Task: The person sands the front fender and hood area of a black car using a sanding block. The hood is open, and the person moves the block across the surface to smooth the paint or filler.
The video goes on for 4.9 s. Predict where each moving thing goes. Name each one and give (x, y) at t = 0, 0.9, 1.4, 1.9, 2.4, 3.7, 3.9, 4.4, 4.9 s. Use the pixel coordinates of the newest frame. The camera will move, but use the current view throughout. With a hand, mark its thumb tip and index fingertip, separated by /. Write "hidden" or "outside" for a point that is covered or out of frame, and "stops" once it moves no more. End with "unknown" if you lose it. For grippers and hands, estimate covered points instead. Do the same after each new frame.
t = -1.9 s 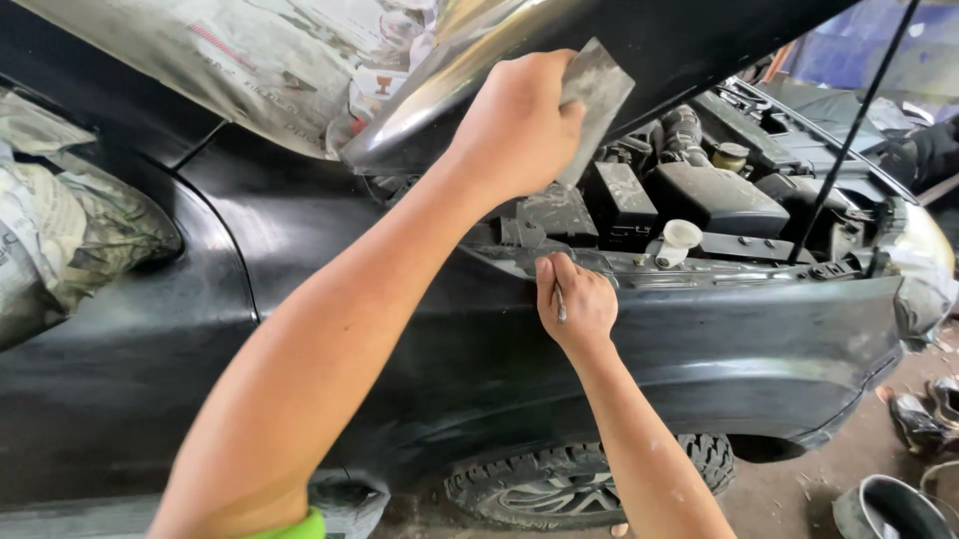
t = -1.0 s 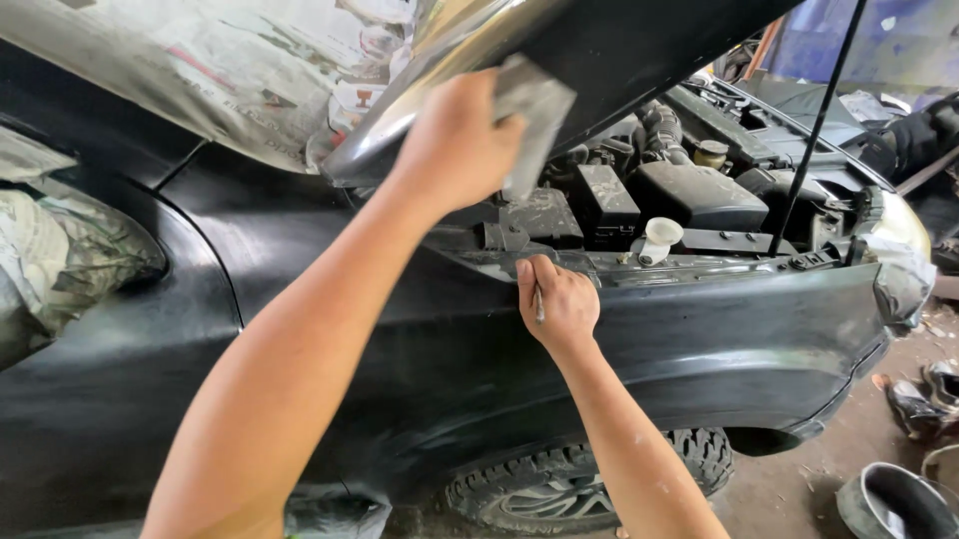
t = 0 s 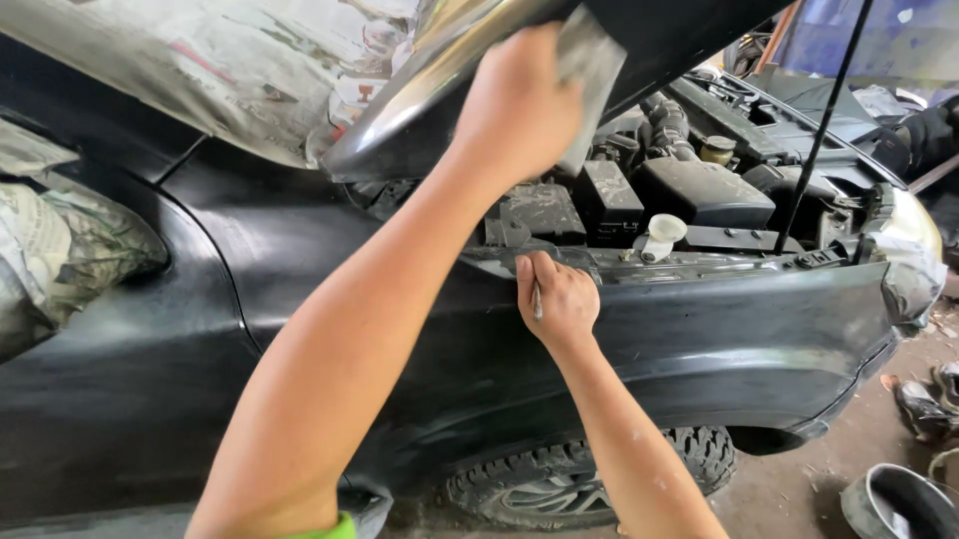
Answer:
flat grey sanding block: (589, 82) (663, 71) (589, 74) (561, 94) (544, 113) (675, 125) (592, 252) (585, 312) (645, 337)
small silver wrench: (536, 298) (537, 300) (533, 302) (537, 305) (531, 303) (534, 313) (542, 332) (673, 307) (745, 329)
left hand: (566, 80)/(552, 61) (633, 65)/(613, 54) (579, 67)/(563, 41) (549, 94)/(521, 76) (541, 110)/(532, 92) (672, 125)/(658, 101) (584, 263)/(583, 235) (582, 319)/(575, 298) (641, 338)/(634, 328)
right hand: (522, 255)/(530, 272) (521, 256)/(530, 276) (521, 258)/(531, 277) (519, 263)/(529, 279) (519, 260)/(530, 278) (522, 269)/(529, 281) (523, 296)/(530, 282) (631, 261)/(589, 260) (699, 283)/(672, 282)

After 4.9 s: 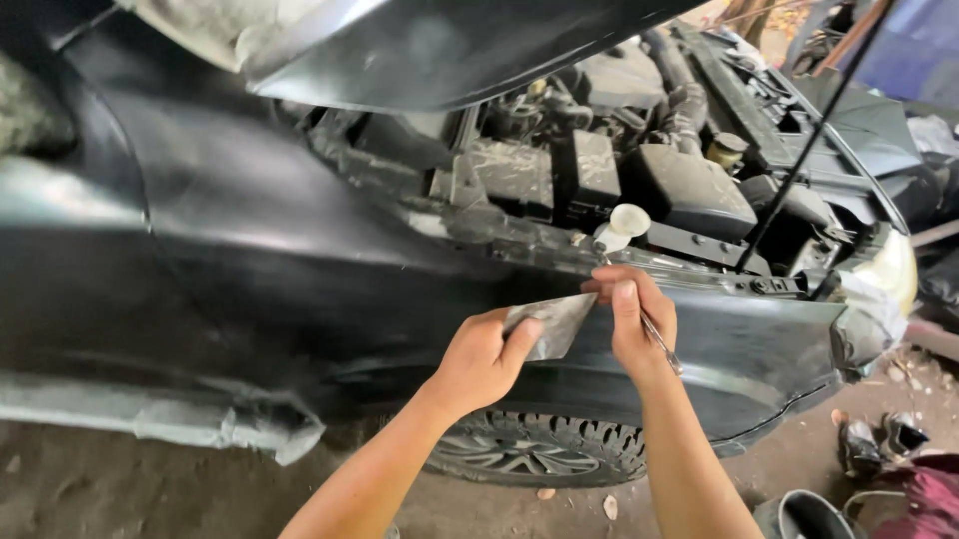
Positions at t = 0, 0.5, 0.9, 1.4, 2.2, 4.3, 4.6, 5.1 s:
flat grey sanding block: (548, 325) (489, 252) (446, 309) (460, 345) (554, 335) hidden outside outside
small silver wrench: (656, 338) (638, 296) (663, 235) (500, 244) (484, 311) (456, 215) stops
left hand: (541, 324)/(543, 313) (475, 279)/(481, 277) (431, 321)/(446, 323) (428, 350)/(446, 342) (519, 327)/(519, 328) (498, 224)/(490, 193) (499, 222)/(488, 194) (498, 216)/(486, 197)
right hand: (623, 282)/(602, 274) (619, 251)/(620, 225) (663, 236)/(659, 231) (522, 265)/(512, 237) (589, 330)/(592, 317) unknown

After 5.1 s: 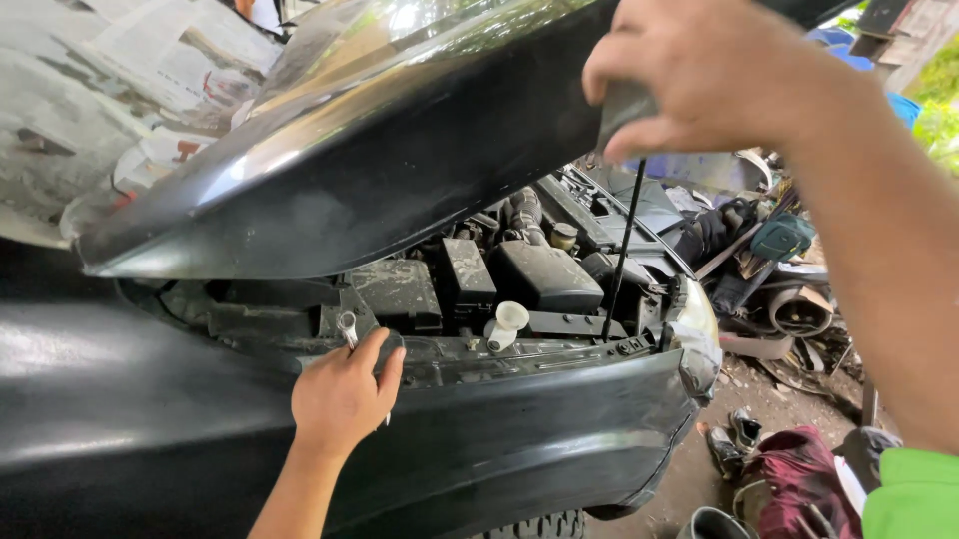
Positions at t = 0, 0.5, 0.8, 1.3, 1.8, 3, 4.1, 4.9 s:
flat grey sanding block: (626, 114) (691, 114) (682, 120) (635, 111) (659, 112) (606, 118) (564, 149) (707, 54)
left hand: (398, 349)/(382, 332) (399, 353)/(383, 344) (401, 352)/(385, 350) (390, 342)/(374, 353) (393, 351)/(373, 358) (390, 346)/(369, 363) (387, 348)/(369, 355) (386, 346)/(364, 364)
right hand: (628, 169)/(620, 105) (765, 152)/(680, 125) (755, 135)/(671, 130) (655, 156)/(617, 121) (734, 158)/(665, 112) (659, 158)/(611, 120) (584, 201)/(539, 146) (743, 106)/(687, 57)

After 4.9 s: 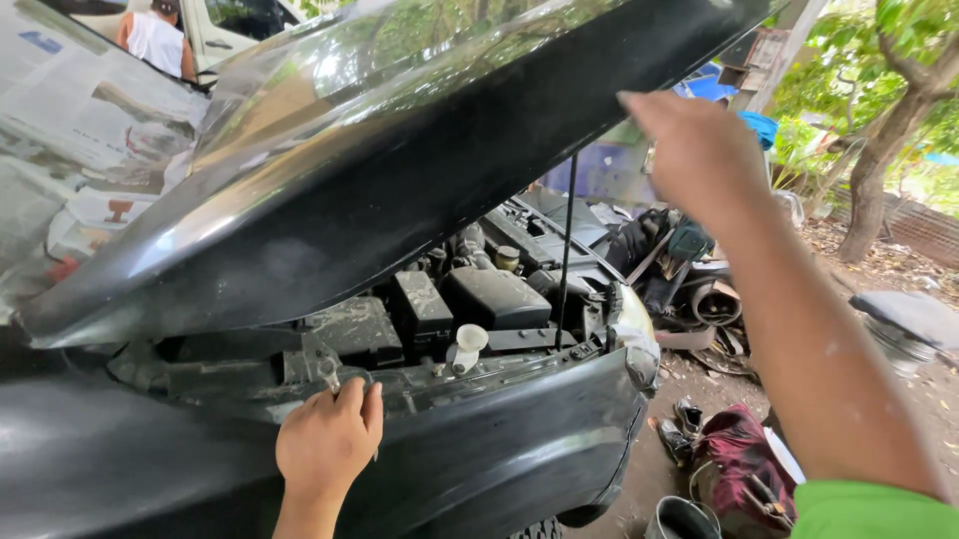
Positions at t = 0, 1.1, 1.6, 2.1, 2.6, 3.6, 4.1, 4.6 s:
flat grey sanding block: (632, 102) (687, 46) (632, 75) (596, 359) outside outside (731, 465) (731, 393)
left hand: (375, 383)/(355, 404) (374, 384)/(359, 389) (379, 384)/(361, 389) (376, 386)/(361, 394) (368, 371)/(356, 378) unknown
right hand: (665, 141)/(617, 105) (654, 91)/(653, 40) (618, 115)/(619, 64) unknown

